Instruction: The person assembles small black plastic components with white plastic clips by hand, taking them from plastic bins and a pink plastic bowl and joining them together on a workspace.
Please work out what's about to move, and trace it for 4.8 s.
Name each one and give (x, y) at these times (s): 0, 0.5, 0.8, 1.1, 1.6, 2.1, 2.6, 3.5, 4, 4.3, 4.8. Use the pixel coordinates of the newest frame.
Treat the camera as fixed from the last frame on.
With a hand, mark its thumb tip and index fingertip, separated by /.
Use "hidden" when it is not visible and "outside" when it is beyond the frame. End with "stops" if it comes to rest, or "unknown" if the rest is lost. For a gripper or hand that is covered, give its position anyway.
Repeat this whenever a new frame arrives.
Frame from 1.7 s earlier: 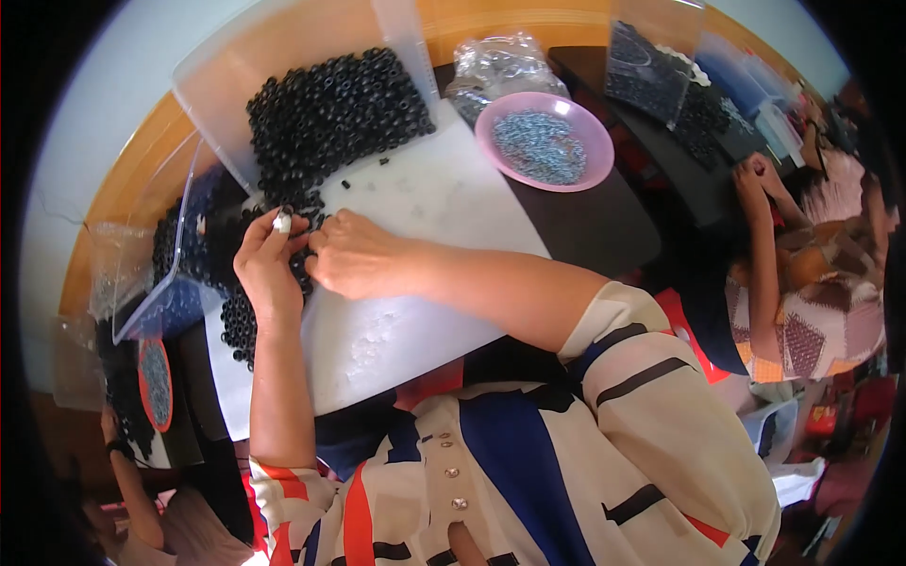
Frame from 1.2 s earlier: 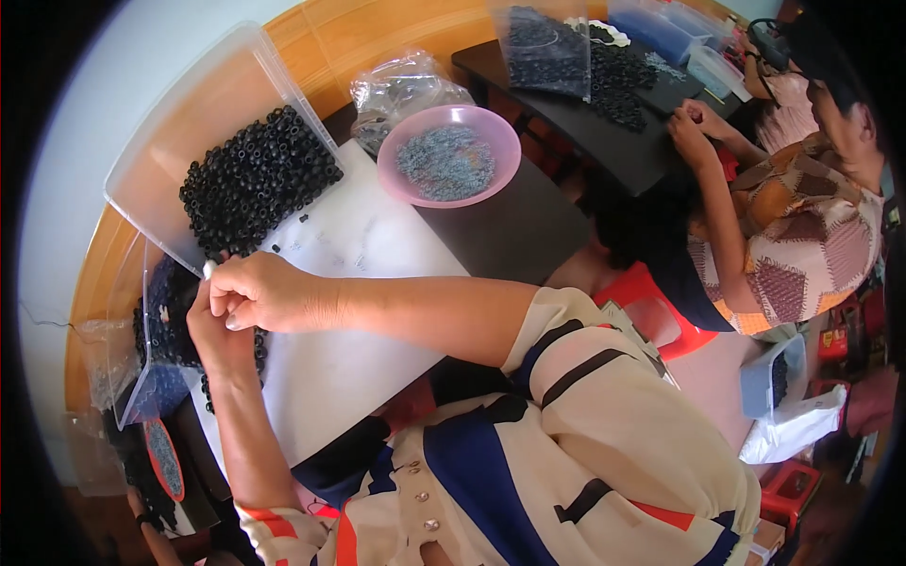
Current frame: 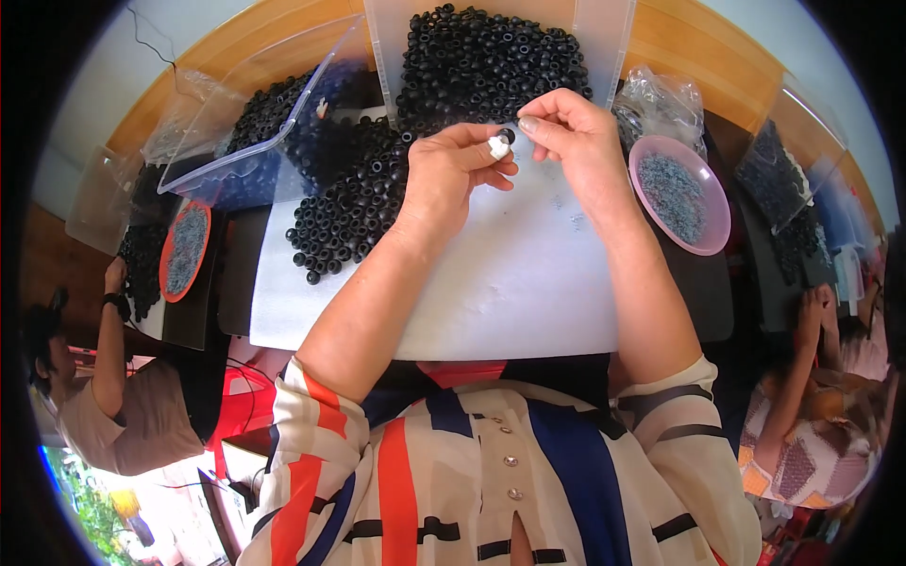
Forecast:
left hand: (498, 138)/(506, 135) (503, 142)/(511, 139) (503, 141)/(505, 137) (508, 144)/(507, 139) (515, 155)/(516, 153) (508, 150)/(510, 148) (502, 145)/(504, 143) (504, 149)/(501, 145) (504, 155)/(504, 152) (501, 154)/(500, 152) (495, 150)/(499, 150)
right hand: (526, 121)/(527, 123) (517, 130)/(519, 132) (525, 120)/(525, 125) (524, 125)/(527, 132) (518, 130)/(526, 142) (520, 133)/(524, 139) (521, 133)/(509, 130) (519, 139)/(512, 136) (525, 140)/(521, 134) (518, 142)/(515, 138) (513, 146)/(511, 138)

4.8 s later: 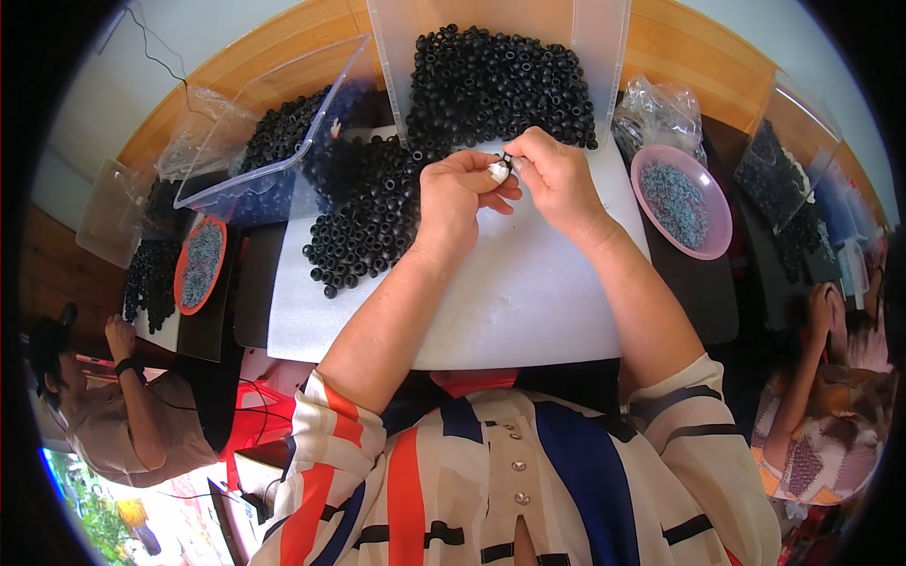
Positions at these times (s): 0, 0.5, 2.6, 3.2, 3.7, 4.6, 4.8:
left hand: (501, 166)/(505, 166) (504, 163)/(513, 172) (499, 165)/(510, 159) (492, 160)/(496, 167) (473, 142)/(474, 157) (472, 197)/(477, 192) (463, 194)/(471, 187)
right hand: (518, 162)/(516, 154) (514, 168)/(520, 154) (548, 115)/(558, 118) (508, 165)/(494, 156) (511, 160)/(516, 162) (512, 177)/(518, 177) (514, 167)/(519, 166)

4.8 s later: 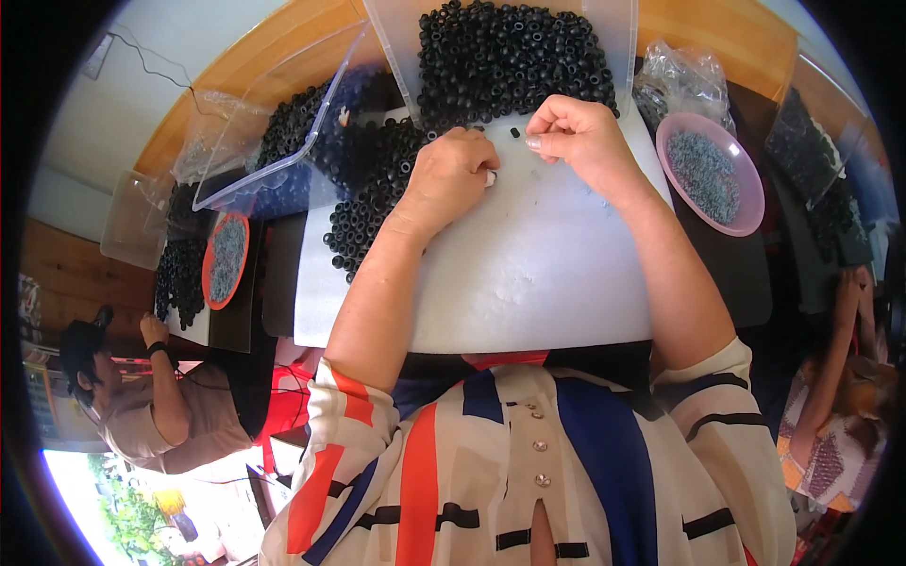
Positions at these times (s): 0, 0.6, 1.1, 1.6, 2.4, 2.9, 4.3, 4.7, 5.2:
black plastic ring piece: hidden (507, 149) (521, 149) (527, 153) (490, 129) (474, 117) (504, 136) (515, 147) (508, 142)
left hand: (482, 171)/(490, 165) (503, 157)/(504, 146) (511, 149)/(524, 155) (518, 148)/(524, 156) (482, 130)/(490, 136) (469, 123)/(480, 124) (497, 142)/(504, 141) (507, 149)/(513, 150) (499, 146)/(506, 148)
right hand: (532, 141)/(537, 140) (532, 142)/(536, 140) (528, 137)/(533, 138) (528, 135)/(526, 134) (550, 122)/(553, 113) (568, 136)/(563, 131) (525, 149)/(523, 130) (521, 153)/(524, 139) (562, 141)/(555, 139)

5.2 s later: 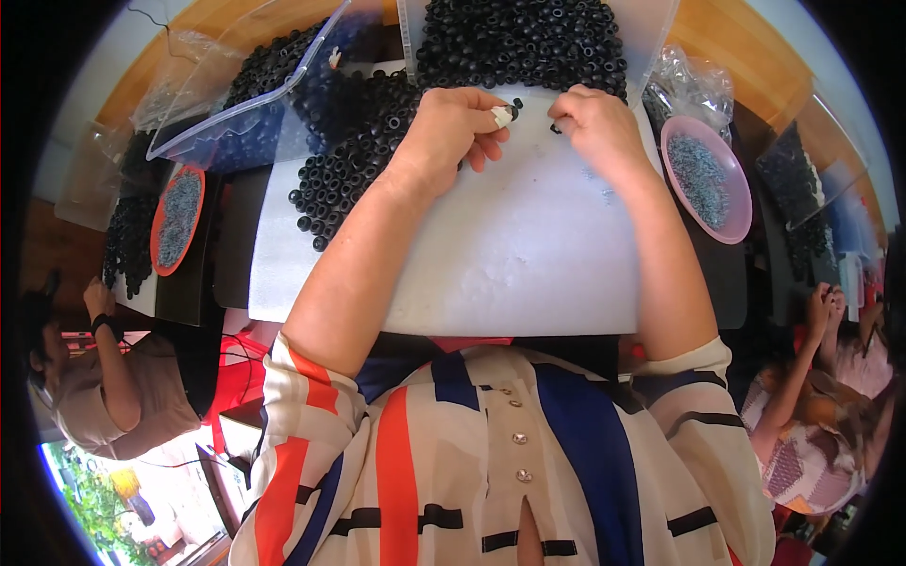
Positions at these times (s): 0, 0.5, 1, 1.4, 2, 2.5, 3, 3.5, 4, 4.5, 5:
black plastic ring piece: (512, 112) (521, 125) (521, 121) (529, 119) (526, 115) (528, 116) (532, 117) (535, 122) (538, 129) stops
small black plastic roller: (555, 129) (558, 126) (559, 124) (537, 108) (534, 103) (534, 104) (537, 107) hidden hidden hidden hidden
left hand: (503, 114)/(508, 118) (514, 129)/(516, 131) (513, 127)/(516, 127) (526, 127)/(525, 127) (520, 113)/(522, 112) (521, 115)/(522, 116) (524, 118)/(525, 118) (529, 124)/(528, 120) (533, 132)/(531, 129) (522, 122)/(528, 122) (520, 128)/(532, 143)
right hand: (565, 120)/(556, 117) (564, 123)/(562, 118) (568, 126)/(564, 118) (542, 110)/(540, 104) (538, 108)/(536, 106) (547, 109)/(544, 104) (549, 114)/(553, 111) (552, 114)/(561, 116) (553, 118)/(567, 124) (530, 138)/(552, 129) (534, 140)/(549, 130)

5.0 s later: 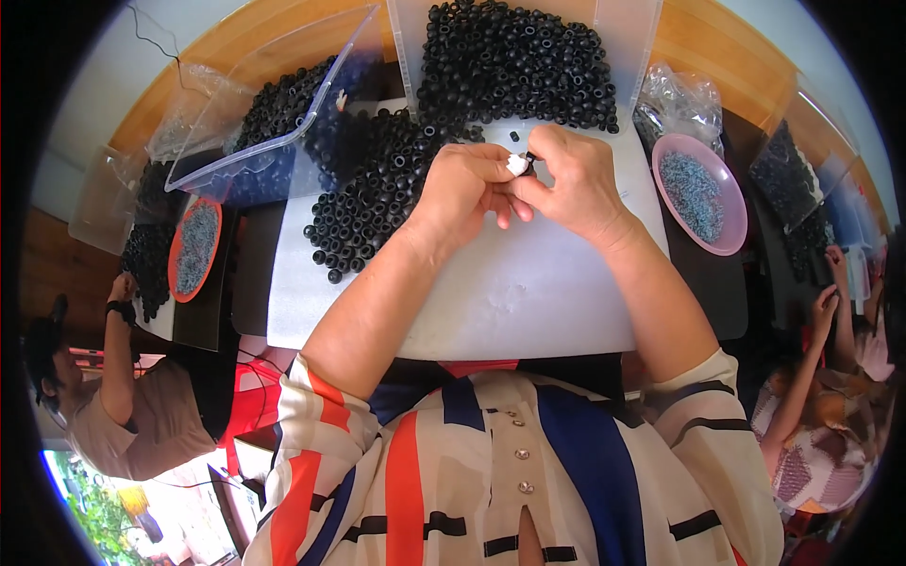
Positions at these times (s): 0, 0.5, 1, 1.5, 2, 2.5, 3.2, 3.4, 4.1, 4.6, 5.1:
black plastic ring piece: (527, 164) (528, 171) (260, 34) hidden hidden hidden hidden hidden hidden hidden hidden
black plastic ring piece: hidden hidden hidden hidden hidden hidden (504, 199) (505, 201) (496, 205) (519, 166) (514, 172)
left hand: (514, 161)/(527, 175) (516, 163)/(527, 180) (260, 41)/(258, 42) (423, 160)/(426, 149) (431, 137)/(448, 135) (461, 157)/(477, 143) (487, 200)/(505, 192) (492, 206)/(503, 198) (480, 208)/(484, 199) (513, 169)/(516, 171) (508, 172)/(511, 173)
right hand: (528, 172)/(541, 162) (519, 177)/(532, 167) (550, 123)/(560, 116) (532, 177)/(530, 176) (549, 177)/(545, 177) (555, 173)/(547, 174) (561, 168)/(555, 170) (560, 170)/(555, 169) (549, 169)/(551, 167) (529, 153)/(536, 156) (525, 164)/(530, 160)

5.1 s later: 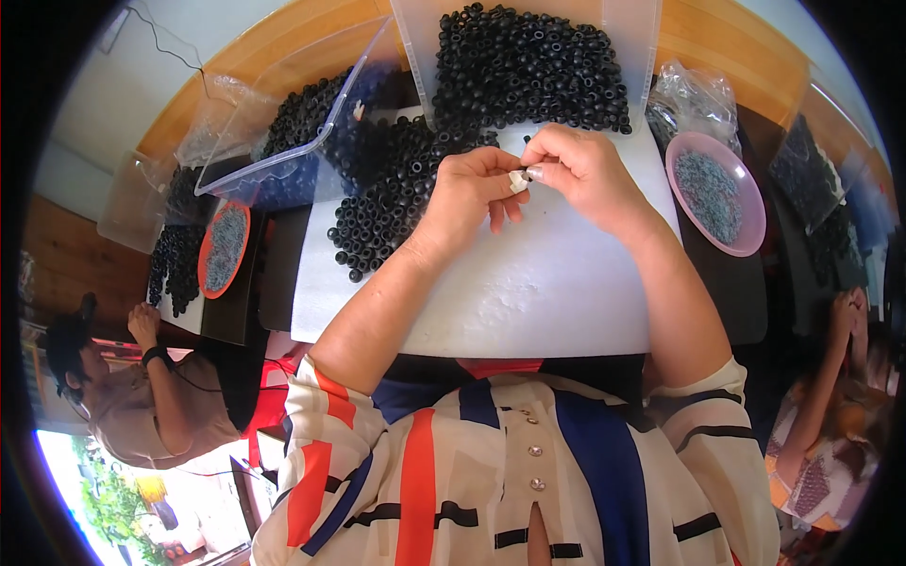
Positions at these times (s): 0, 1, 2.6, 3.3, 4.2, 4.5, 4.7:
black plastic ring piece: (527, 175) (521, 165) (526, 142) (517, 139) (468, 123) (473, 126) (480, 132)
left hand: (521, 176)/(524, 177) (509, 167)/(522, 168) (521, 146)/(523, 153) (506, 134)/(512, 134) (461, 126)/(469, 130) (464, 130)/(472, 132) (468, 137)/(476, 136)
right hand: (537, 168)/(541, 164) (525, 175)/(535, 158) (525, 152)/(531, 141) (533, 145)/(544, 132) (557, 130)/(550, 120) (548, 134)/(539, 128) (545, 137)/(538, 130)

